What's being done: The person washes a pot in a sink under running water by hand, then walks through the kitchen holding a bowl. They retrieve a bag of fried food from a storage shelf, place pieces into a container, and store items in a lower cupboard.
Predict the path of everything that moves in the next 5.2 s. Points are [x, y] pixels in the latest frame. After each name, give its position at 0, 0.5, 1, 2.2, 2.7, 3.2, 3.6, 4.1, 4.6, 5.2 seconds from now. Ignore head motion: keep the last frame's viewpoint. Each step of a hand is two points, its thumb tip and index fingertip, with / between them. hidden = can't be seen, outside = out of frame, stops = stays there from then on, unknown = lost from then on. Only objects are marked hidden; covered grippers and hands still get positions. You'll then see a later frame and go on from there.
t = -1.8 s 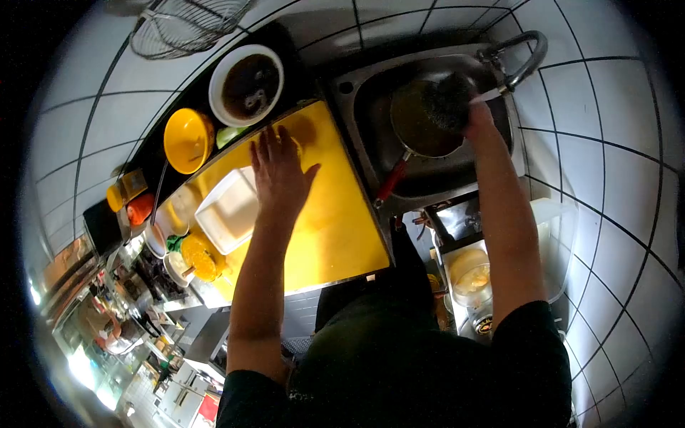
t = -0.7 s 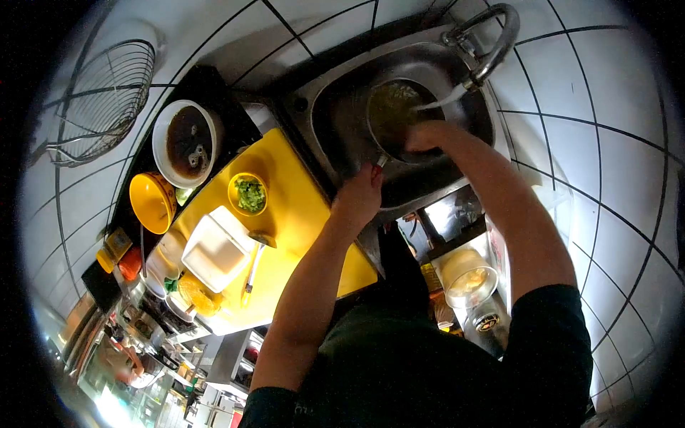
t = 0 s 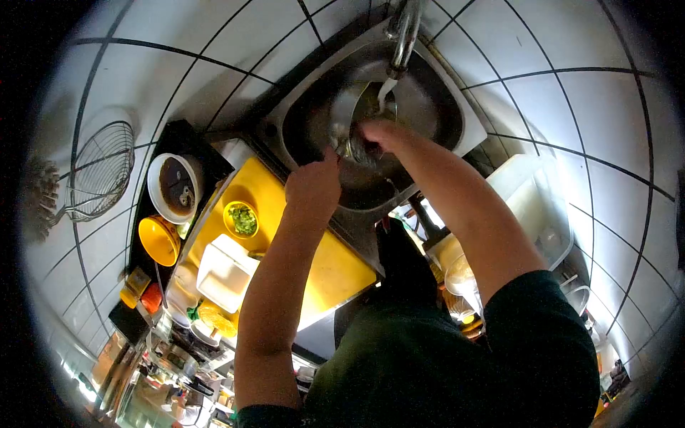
metal saucepan with red handle: [364, 122] [367, 129] [368, 127] [365, 129] [370, 129] [370, 128] [375, 128] [345, 120] [343, 137] [337, 140]
steel wool scourer: [369, 147] [376, 158] [371, 158] hidden hidden [363, 110] [406, 138] [365, 159] [351, 102] [329, 114]
left hand: [329, 174]/[324, 154] [329, 174]/[322, 169] [332, 173]/[324, 169] [331, 173]/[322, 168] [337, 175]/[328, 171] [336, 181]/[329, 173] [351, 208]/[343, 196] [332, 210]/[325, 199] [308, 192]/[306, 186] [302, 191]/[301, 185]
right hand: [355, 125]/[355, 135] [364, 146]/[368, 141] [368, 153]/[372, 146] [344, 139]/[334, 128] [359, 143]/[360, 134] [386, 84]/[369, 80] [405, 117]/[400, 122] [365, 141]/[367, 143] [347, 130]/[332, 119] [345, 136]/[318, 130]

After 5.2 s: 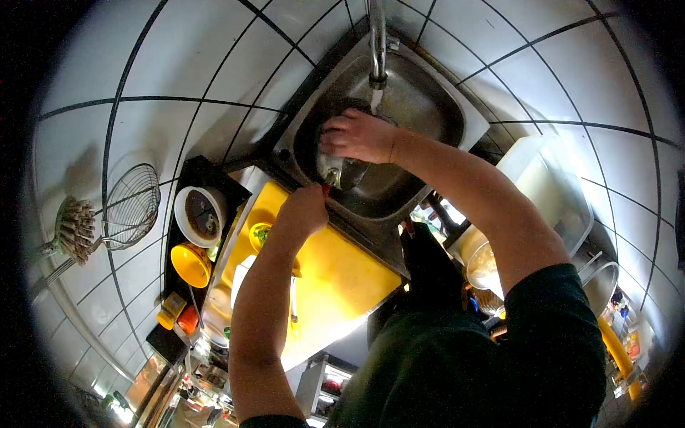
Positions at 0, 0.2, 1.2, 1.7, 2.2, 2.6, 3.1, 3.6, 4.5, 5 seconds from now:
metal saucepan with red handle: [344, 153] [349, 150] [360, 127] [374, 124] [373, 126] [362, 119] [363, 115] [367, 130] [358, 122] [364, 128]
steel wool scourer: [330, 131] [342, 123] [387, 96] [378, 132] [374, 139] [356, 141] [402, 76] [358, 106] [377, 132] [341, 111]
left hand: [317, 206]/[316, 200] [319, 204]/[318, 199] [344, 211]/[337, 206] [368, 193]/[363, 195] [367, 193]/[363, 196] [366, 190]/[363, 189] [351, 165]/[353, 170] [366, 161]/[358, 177] [359, 166]/[360, 175] [364, 178]/[359, 183]
right hand: [349, 148]/[322, 147] [354, 128]/[331, 116] [382, 100]/[391, 87] [383, 140]/[367, 126] [376, 140]/[375, 131] [345, 128]/[346, 130] [390, 89]/[395, 66] [365, 118]/[346, 105] [393, 148]/[371, 135] [357, 113]/[339, 106]

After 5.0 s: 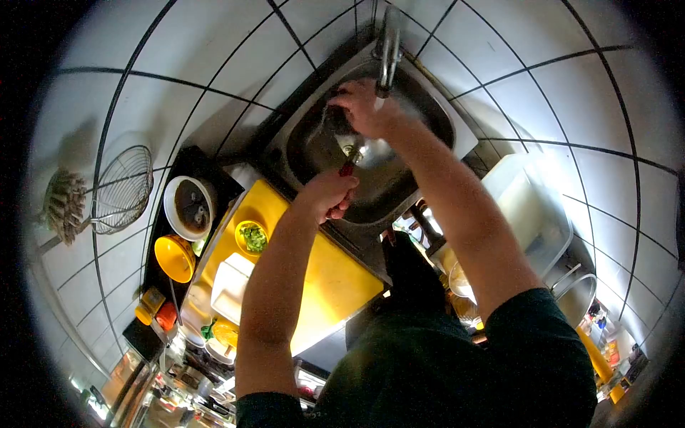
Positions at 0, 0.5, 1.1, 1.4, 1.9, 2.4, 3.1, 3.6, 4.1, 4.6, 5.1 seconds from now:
metal saucepan with red handle: [361, 134] [361, 151] [368, 133] [366, 137] [350, 133] [352, 130] [360, 164] [366, 136] [344, 158] [352, 140] [372, 147]
steel wool scourer: [338, 116] [350, 133] [352, 104] [390, 130] [371, 131] [350, 133] [377, 146] [393, 155] [327, 133] [357, 166] [425, 112]
left hand: [356, 182]/[351, 187] [349, 188]/[336, 197] [350, 187]/[342, 197] [361, 186]/[356, 200] [355, 183]/[349, 194] [359, 188]/[353, 190] [358, 245]/[354, 246] [365, 209]/[361, 213] [342, 227]/[341, 234] [361, 216]/[355, 216] [352, 227]/[345, 220]
right hand: [354, 119]/[337, 110] [368, 152]/[356, 148] [355, 124]/[344, 106] [391, 146]/[381, 124] [386, 127]/[379, 108] [357, 142]/[347, 130] [371, 102]/[369, 97] [384, 127]/[368, 128] [340, 146]/[329, 139] [349, 155]/[349, 152] [419, 114]/[426, 114]

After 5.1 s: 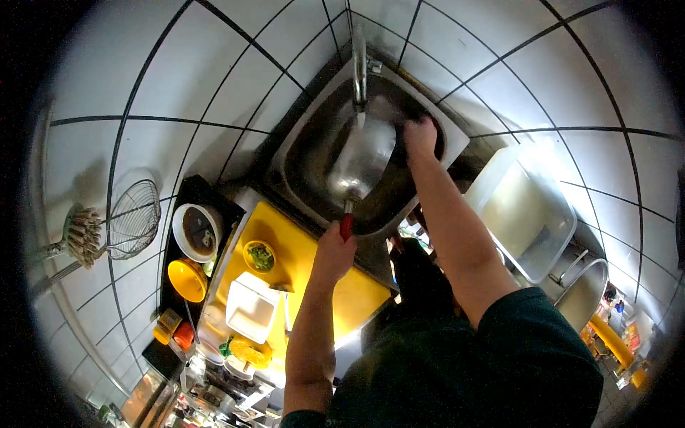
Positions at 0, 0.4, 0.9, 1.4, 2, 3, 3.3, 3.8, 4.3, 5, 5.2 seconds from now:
metal saucepan with red handle: [363, 158] [334, 157] [307, 160] [300, 169] [288, 181] [298, 184] [331, 200] [217, 402] [225, 392] [225, 385] [225, 385]
steel wool scourer: [413, 118] [398, 137] stops
round metal drain strainer cup: hidden hidden [363, 152] [363, 152] [368, 149] [361, 153] [349, 161] [330, 175] stops
left hand: [352, 237]/[345, 232] [339, 244]/[330, 239] [327, 249]/[320, 252] [324, 263]/[316, 264] [319, 279]/[312, 280] [323, 280]/[314, 280] [340, 303]/[332, 300] outside/[274, 424] [247, 397]/[249, 397] [303, 374]/[287, 369] [308, 349]/[285, 346]
right hand: [407, 120]/[414, 119] [409, 47]/[399, 45] [379, 93]/[374, 88] [371, 154]/[371, 148] [363, 152]/[364, 145] [339, 183]/[344, 150] [350, 192]/[352, 160] [362, 183]/[358, 153] [342, 253]/[340, 221] [355, 260]/[359, 226] [354, 234]/[356, 202]

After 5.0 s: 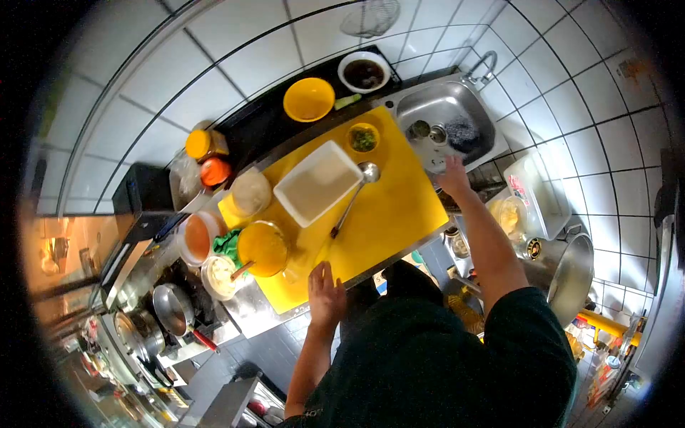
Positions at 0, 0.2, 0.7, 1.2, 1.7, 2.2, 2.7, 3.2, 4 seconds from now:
round metal drain strainer cup: [420, 129] [420, 129] [421, 126] [425, 130] [453, 117] [460, 120] [451, 145] [448, 153] [500, 284]
left hand: [337, 281]/[325, 264] [355, 252]/[335, 236] [358, 243]/[334, 229] [358, 242]/[335, 227] [357, 247]/[333, 232] [355, 263]/[343, 239] [354, 262]/[343, 241] [358, 263]/[345, 241] [339, 257]/[335, 239]
right hand: [436, 176]/[447, 153] [434, 164]/[443, 144] [420, 135]/[427, 124] [418, 136]/[425, 126] [445, 127]/[451, 117] [450, 128]/[461, 125] [441, 152]/[454, 157] [435, 157]/[449, 159] [474, 281]/[502, 271]

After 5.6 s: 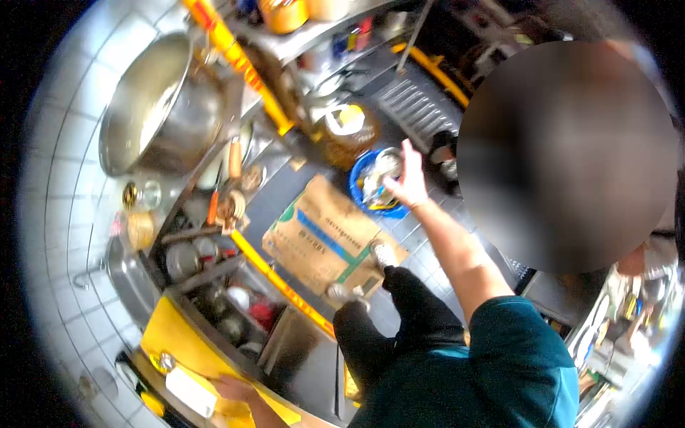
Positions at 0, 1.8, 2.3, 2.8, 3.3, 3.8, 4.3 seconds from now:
round metal drain strainer cup: [390, 165] [554, 369] [546, 358] [547, 346] [544, 339] [544, 333] [538, 329]
left hand: [222, 375]/[214, 380] [317, 331]/[285, 333] [261, 378]/[235, 386] stops
right hand: [384, 180]/[408, 141] [540, 372]/[572, 363] [534, 361]/[566, 350] [536, 349]/[569, 338] [532, 344]/[565, 328] [532, 338]/[566, 322] [527, 335]/[562, 317]

